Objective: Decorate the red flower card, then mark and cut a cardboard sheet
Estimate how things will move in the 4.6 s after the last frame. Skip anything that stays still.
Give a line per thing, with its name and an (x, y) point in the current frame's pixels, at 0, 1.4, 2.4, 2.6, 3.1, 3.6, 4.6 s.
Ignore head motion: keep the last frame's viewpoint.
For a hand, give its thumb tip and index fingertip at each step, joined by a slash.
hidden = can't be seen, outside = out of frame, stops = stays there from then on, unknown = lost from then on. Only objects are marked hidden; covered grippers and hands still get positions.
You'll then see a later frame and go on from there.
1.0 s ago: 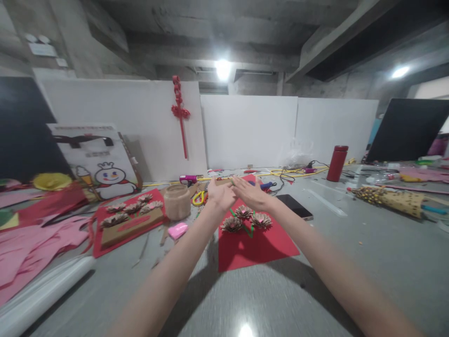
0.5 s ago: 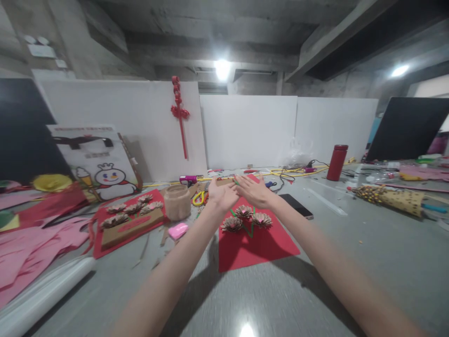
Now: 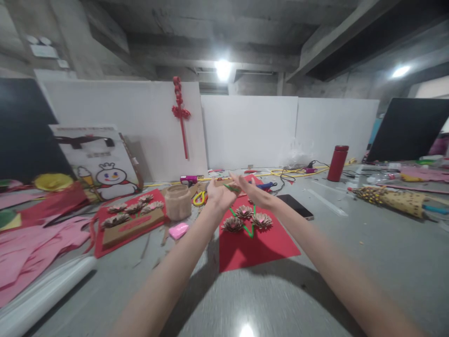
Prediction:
right hand: (240, 176)/(227, 173) (243, 178)/(235, 173) (234, 189)/(225, 183) (234, 188)/(226, 181) (236, 186)/(230, 177) (243, 176)/(233, 168) (238, 183)/(233, 169)

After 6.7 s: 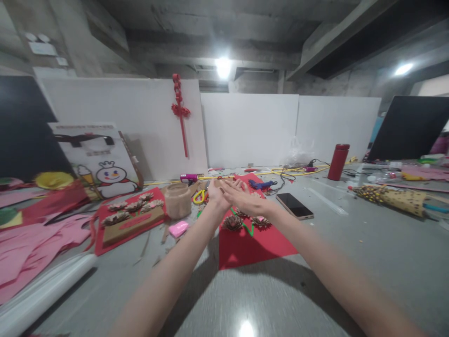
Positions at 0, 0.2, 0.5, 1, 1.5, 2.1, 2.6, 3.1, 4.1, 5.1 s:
thin green clay strip: hidden hidden hidden hidden hidden hidden hidden hidden (247, 197) (251, 218)
left hand: (216, 178)/(236, 176) (216, 177)/(238, 175) (218, 179)/(238, 178) (220, 180)/(240, 179) (220, 180)/(237, 175) (219, 179)/(240, 178) (219, 179)/(241, 178) (218, 179)/(239, 178) (236, 183)/(254, 191) (222, 180)/(232, 194)
right hand: (224, 194)/(221, 182) (227, 192)/(227, 180) (224, 194)/(223, 184) (225, 195)/(225, 184) (234, 184)/(231, 174) (229, 192)/(227, 181) (230, 191)/(229, 180) (230, 191)/(229, 180) (245, 189)/(248, 194) (248, 218)/(252, 206)

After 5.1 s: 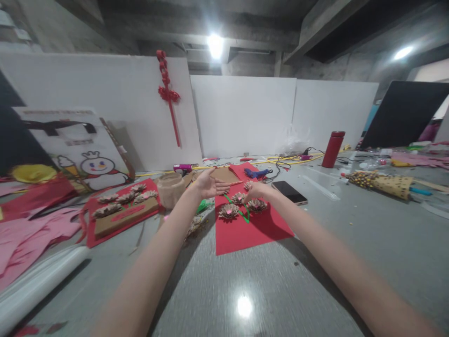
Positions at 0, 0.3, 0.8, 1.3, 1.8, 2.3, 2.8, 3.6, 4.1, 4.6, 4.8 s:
thin green clay strip: (247, 206) (247, 208) (244, 212) (245, 212) (249, 213) (248, 215) stops
right hand: (243, 205)/(248, 194) (241, 204)/(245, 192) (242, 205)/(244, 197) (243, 207)/(245, 197) (245, 207)/(245, 203) (244, 210)/(248, 199) (241, 212)/(247, 198) unknown

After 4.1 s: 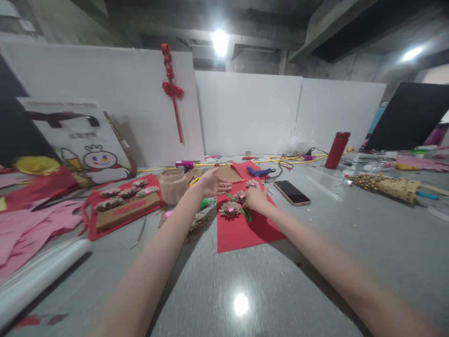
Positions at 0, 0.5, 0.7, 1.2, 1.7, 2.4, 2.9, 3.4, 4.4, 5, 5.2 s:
left hand: (220, 169)/(231, 182) (220, 169)/(231, 182) (221, 169)/(231, 182) (233, 177)/(235, 180) (240, 222)/(246, 223) (243, 223)/(248, 226) (246, 224)/(251, 223) (242, 226)/(248, 221) (243, 230)/(249, 217) stops
right hand: (244, 205)/(245, 200) (246, 201)/(244, 200) (245, 200)/(244, 200) (255, 171)/(255, 176) (257, 211)/(256, 222) (255, 213)/(253, 223) (255, 217)/(254, 228) (261, 202)/(255, 209) (258, 203)/(253, 209) stops

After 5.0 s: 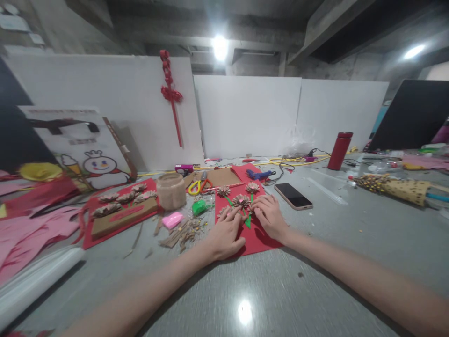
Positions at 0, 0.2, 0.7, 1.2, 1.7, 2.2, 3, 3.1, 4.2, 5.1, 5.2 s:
left hand: (242, 238)/(246, 221) (242, 240)/(248, 219) (235, 227)/(237, 213) (235, 228)/(238, 213) (236, 228)/(238, 214) (233, 226)/(234, 210) (231, 229)/(231, 209) (231, 229)/(231, 209) (232, 227)/(232, 209) (238, 250)/(247, 251) (237, 251)/(247, 252)
right hand: (256, 208)/(252, 213) (256, 209)/(251, 214) (254, 217)/(248, 212) (251, 221)/(246, 219) (245, 227)/(242, 215) (240, 223)/(241, 201) (235, 229)/(242, 214) (235, 230)/(241, 216) (236, 229)/(240, 213) (243, 227)/(246, 216) (240, 224)/(244, 215)

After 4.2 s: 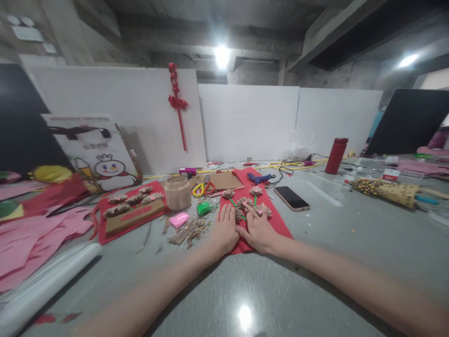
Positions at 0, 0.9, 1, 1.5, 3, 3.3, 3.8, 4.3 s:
left hand: (234, 226)/(235, 209) (240, 246)/(249, 248) (239, 247)/(249, 248) (240, 247)/(250, 247) (239, 243)/(253, 238) stops
right hand: (239, 227)/(242, 213) (245, 226)/(247, 216) (242, 223)/(246, 215) (241, 222)/(245, 217) (254, 228)/(248, 217) (259, 227)/(250, 210) stops

